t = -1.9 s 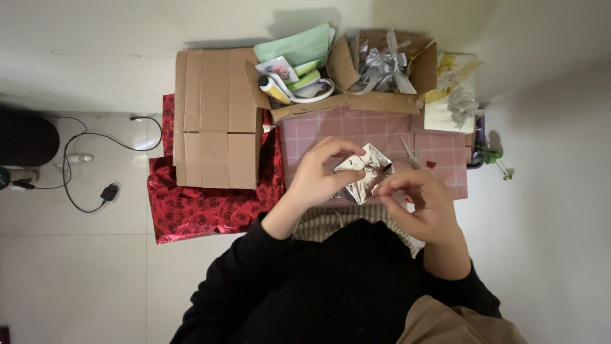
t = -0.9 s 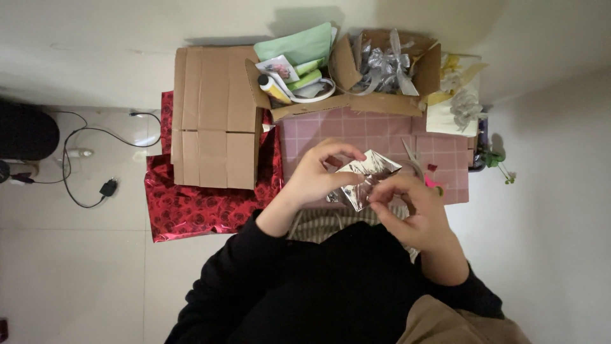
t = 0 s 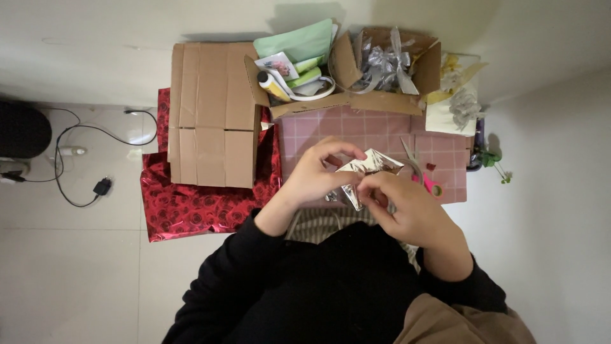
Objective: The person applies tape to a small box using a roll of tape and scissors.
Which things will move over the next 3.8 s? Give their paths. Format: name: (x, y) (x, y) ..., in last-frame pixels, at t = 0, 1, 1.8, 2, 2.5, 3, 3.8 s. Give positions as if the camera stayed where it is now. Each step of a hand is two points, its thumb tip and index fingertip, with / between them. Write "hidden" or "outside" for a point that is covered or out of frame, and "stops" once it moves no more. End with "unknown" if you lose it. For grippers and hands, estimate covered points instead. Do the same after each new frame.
right hand: (363, 203)/(356, 189) (359, 198)/(359, 181) (373, 235)/(375, 232) (375, 227)/(376, 217) (365, 207)/(365, 200) (363, 210)/(360, 201) (363, 206)/(361, 193)

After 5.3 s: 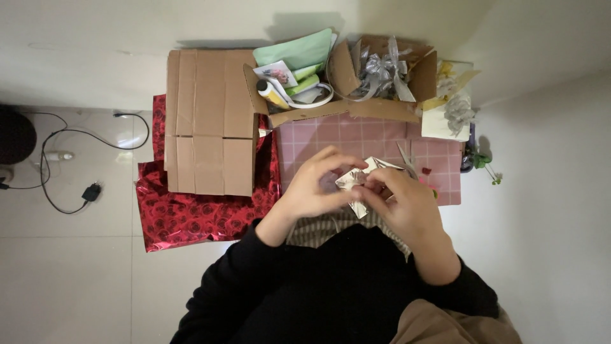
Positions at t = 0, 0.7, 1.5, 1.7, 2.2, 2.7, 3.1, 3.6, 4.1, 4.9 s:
small box wrapped in silver foil: (367, 185) (364, 181) (364, 171) (362, 167) (366, 168) (366, 166) (365, 167) (371, 166) stops
left hand: (364, 197)/(365, 166) (364, 209)/(365, 163) (350, 199)/(351, 154) (346, 195)/(346, 155) (358, 201)/(349, 156) (357, 191)/(347, 154) (365, 193)/(348, 157) (369, 175)/(357, 135) (378, 170)/(375, 148) (378, 168)/(373, 150)
right hand: (360, 189)/(368, 180) (360, 168)/(369, 178) (343, 223)/(357, 184) (339, 226)/(352, 179) (340, 220)/(353, 173) (361, 224)/(377, 180) (367, 212)/(373, 184) (386, 176)/(395, 160) (378, 157)/(382, 139) (386, 145)/(385, 144)

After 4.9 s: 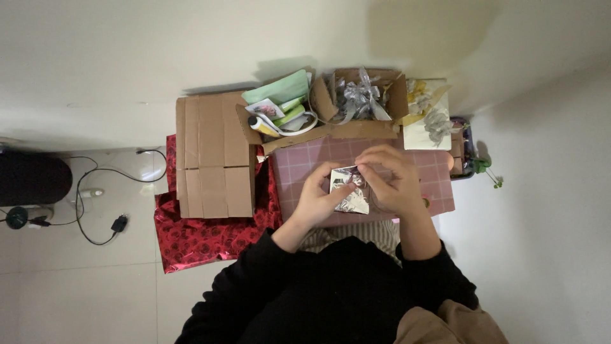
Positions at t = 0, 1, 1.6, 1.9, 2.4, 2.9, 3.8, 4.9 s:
left hand: (356, 187)/(350, 171) (355, 180)/(352, 163) (356, 182)/(353, 172) (356, 182)/(352, 172) (358, 188)/(355, 176) (359, 190)/(356, 179) (355, 190)/(358, 187) (354, 201)/(356, 195)
right hand: (358, 166)/(357, 165) (355, 179)/(356, 159) (364, 179)/(360, 166) (363, 178)/(366, 171) (368, 187)/(367, 185) (367, 209)/(379, 167) (352, 218)/(366, 176) (354, 217)/(363, 186)

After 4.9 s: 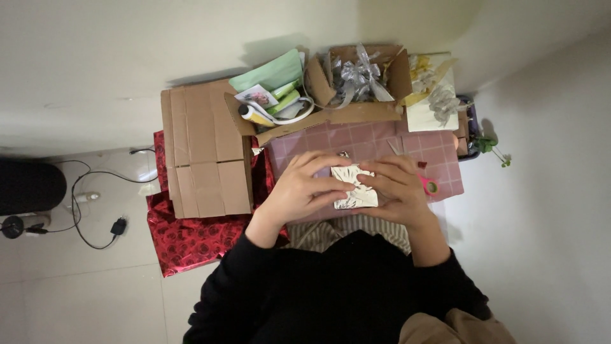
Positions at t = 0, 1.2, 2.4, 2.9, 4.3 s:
left hand: (348, 195)/(351, 189) (359, 187)/(348, 160) (361, 188)/(349, 161) (359, 191)/(351, 162) (341, 164)/(342, 161)
right hand: (351, 211)/(358, 179) (351, 204)/(373, 153) (347, 208)/(365, 162) (351, 208)/(361, 184) (346, 209)/(346, 188)

